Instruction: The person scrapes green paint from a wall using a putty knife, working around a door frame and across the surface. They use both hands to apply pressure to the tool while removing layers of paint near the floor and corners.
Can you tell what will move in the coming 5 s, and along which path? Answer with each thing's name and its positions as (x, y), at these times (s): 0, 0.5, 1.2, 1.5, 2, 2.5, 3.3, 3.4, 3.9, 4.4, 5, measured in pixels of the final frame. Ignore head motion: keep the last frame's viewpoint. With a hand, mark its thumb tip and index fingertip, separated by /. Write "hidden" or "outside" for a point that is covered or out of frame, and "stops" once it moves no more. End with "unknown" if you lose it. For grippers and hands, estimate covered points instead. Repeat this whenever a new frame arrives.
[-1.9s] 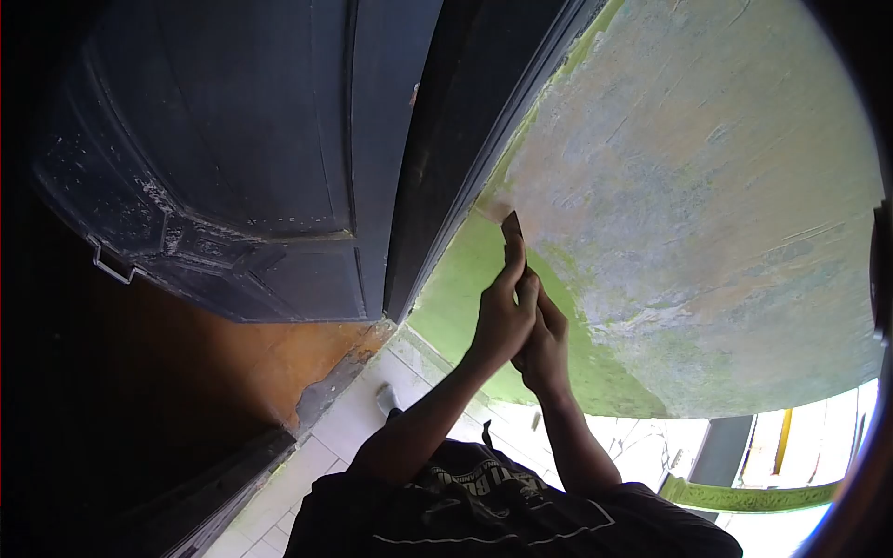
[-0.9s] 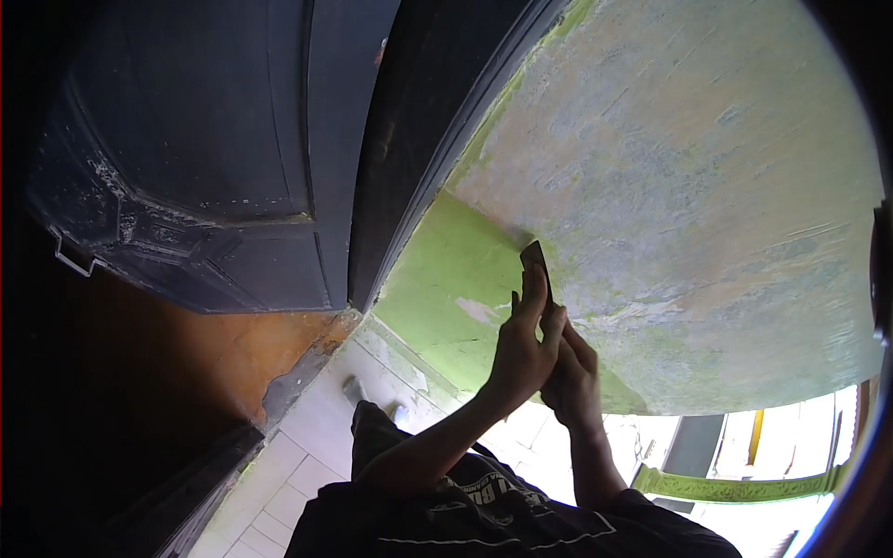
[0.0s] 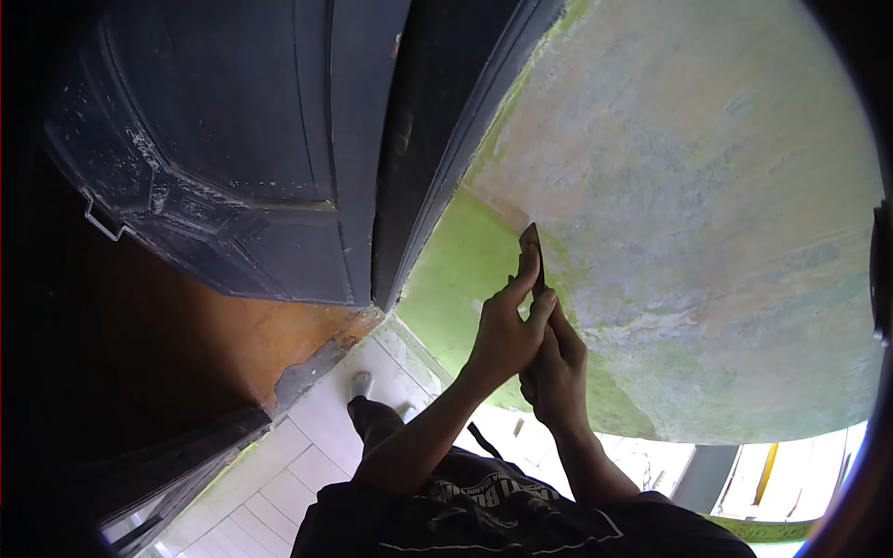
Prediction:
metal putty knife: (537, 265) (510, 254) (497, 238) (480, 221) (467, 225) (531, 285) (539, 282) (515, 253) (516, 266) (517, 273) (481, 240)
left hand: (550, 293)/(534, 245) (520, 275)/(506, 234) (508, 257)/(498, 220) (494, 241)/(483, 207) (482, 250)/(471, 220) (550, 313)/(529, 272) (547, 304)/(530, 266) (532, 277)/(518, 253) (530, 287)/(520, 259) (528, 294)/(516, 262) (497, 252)/(489, 232)
right hand: (535, 312)/(530, 285) (517, 301)/(513, 279) (509, 282)/(509, 258) (492, 269)/(492, 246) (477, 271)/(477, 256) (541, 340)/(536, 314) (542, 334)/(539, 310) (524, 318)/(516, 297) (532, 325)/(527, 298) (530, 331)/(527, 304) (496, 293)/(490, 269)

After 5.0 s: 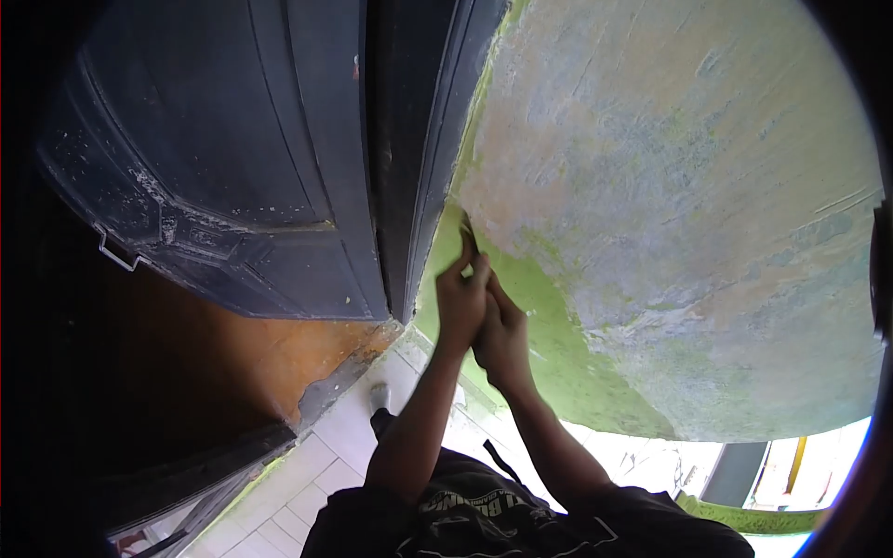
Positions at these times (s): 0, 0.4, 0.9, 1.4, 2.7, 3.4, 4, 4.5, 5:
metal putty knife: (472, 248) (474, 252) (450, 242) (548, 372) (562, 324) (530, 299) (484, 265) (496, 371) (501, 418)
left hand: (488, 259)/(480, 239) (485, 267)/(477, 247) (464, 244)/(466, 236) (560, 384)/(546, 354) (575, 336)/(574, 335) (547, 316)/(545, 313) (494, 280)/(488, 266) (409, 505)/(403, 506) (397, 530)/(398, 531)
right hand: (489, 301)/(484, 276) (485, 302)/(480, 278) (471, 284)/(465, 261) (553, 410)/(542, 394) (573, 368)/(565, 342) (545, 360)/(533, 337) (513, 310)/(492, 306) (562, 469)/(557, 464) (500, 424)/(510, 432)

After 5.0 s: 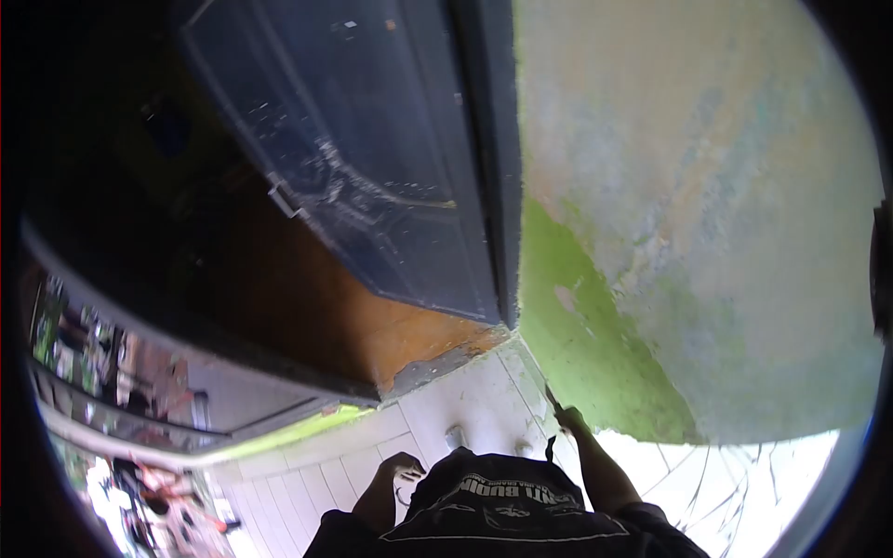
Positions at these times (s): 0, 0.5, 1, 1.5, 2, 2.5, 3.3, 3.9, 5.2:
metal putty knife: (555, 403) (529, 408) (487, 317) (519, 246) (556, 245) (557, 242) (550, 241) (553, 241) (522, 212)
left hand: (420, 471)/(420, 471) (410, 378)/(417, 387) (480, 306)/(482, 327) (523, 243)/(528, 253) (562, 253)/(564, 254) (568, 255)/(569, 259) (557, 259)/(564, 261) (557, 257)/(559, 258) (537, 230)/(542, 237)
right hand: (553, 408)/(560, 421) (522, 410)/(525, 420) (491, 332)/(480, 338) (502, 275)/(509, 280) (530, 275)/(546, 270) (542, 276)/(553, 272) (536, 271)/(534, 280) (542, 270)/(535, 284) (525, 234)/(519, 248)

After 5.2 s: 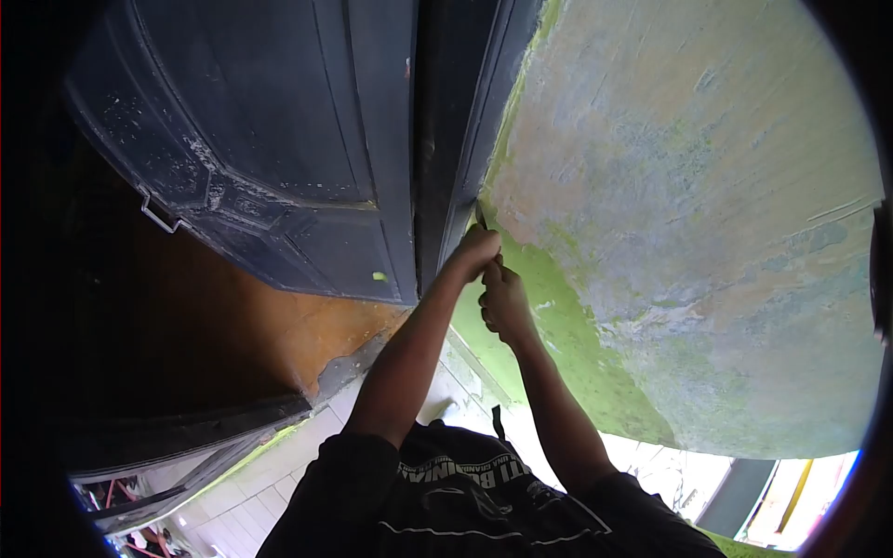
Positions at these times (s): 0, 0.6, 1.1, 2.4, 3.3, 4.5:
metal putty knife: (483, 227) (485, 221) (493, 227) (526, 289) (506, 254) (494, 250)
left hand: (497, 247)/(504, 255) (499, 245)/(503, 248) (504, 248)/(510, 255) (546, 304)/(541, 299) (522, 275)/(522, 277) (503, 262)/(509, 272)
right hand: (496, 268)/(487, 284) (496, 266)/(485, 283) (499, 269)/(489, 291) (527, 344)/(525, 349) (518, 306)/(509, 322) (498, 288)/(487, 309)

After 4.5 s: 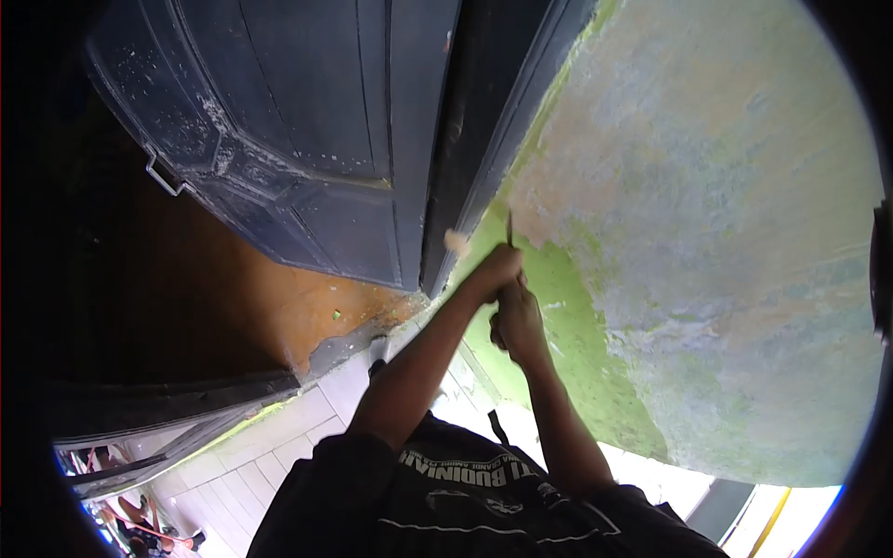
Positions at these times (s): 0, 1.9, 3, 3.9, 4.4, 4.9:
metal putty knife: (511, 243) (537, 276) (494, 237) (497, 233) (504, 217) (500, 298)
left hand: (517, 257)/(523, 267) (535, 288)/(532, 299) (501, 260)/(501, 264) (496, 256)/(494, 258) (504, 242)/(507, 256) (504, 310)/(504, 326)
right hand: (512, 283)/(498, 304) (533, 310)/(517, 329) (495, 275)/(480, 291) (491, 273)/(474, 288) (492, 261)/(481, 279) (502, 332)/(483, 351)

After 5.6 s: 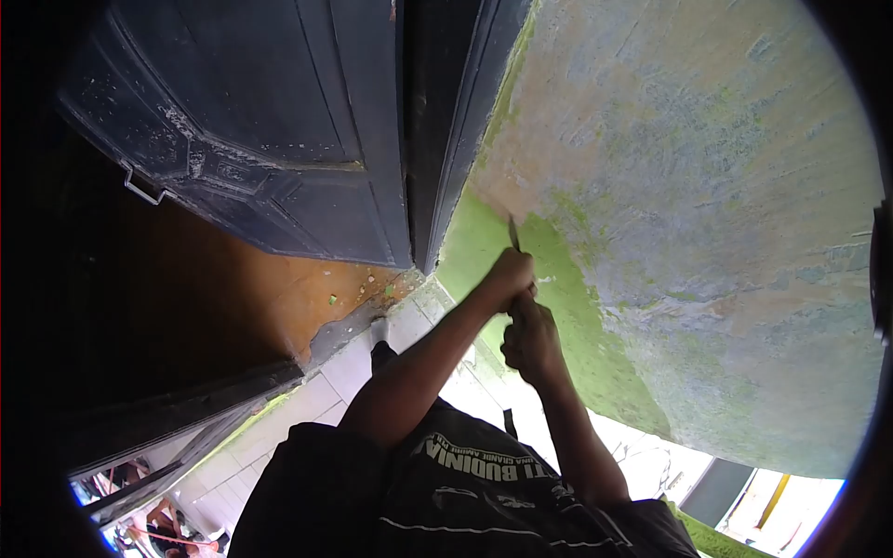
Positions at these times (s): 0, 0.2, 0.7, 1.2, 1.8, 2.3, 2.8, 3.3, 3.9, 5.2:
metal putty knife: (516, 247) (520, 251) (491, 235) (491, 240) (493, 239) (495, 237) (478, 227) (484, 241) (500, 247) (464, 228)
left hand: (528, 266)/(529, 268) (529, 275)/(531, 276) (505, 258)/(504, 264) (501, 271)/(498, 278) (503, 255)/(505, 257) (504, 253)/(506, 258) (484, 246)/(485, 251) (482, 252)/(485, 258) (514, 264)/(515, 276) (473, 246)/(471, 243)
right hand: (522, 294)/(513, 318) (516, 298)/(507, 320) (488, 282)/(481, 292) (475, 290)/(478, 291) (479, 309)/(480, 299) (486, 300)/(486, 297) (470, 271)/(462, 286) (474, 284)/(460, 297) (500, 286)/(491, 309) (461, 277)/(463, 279)

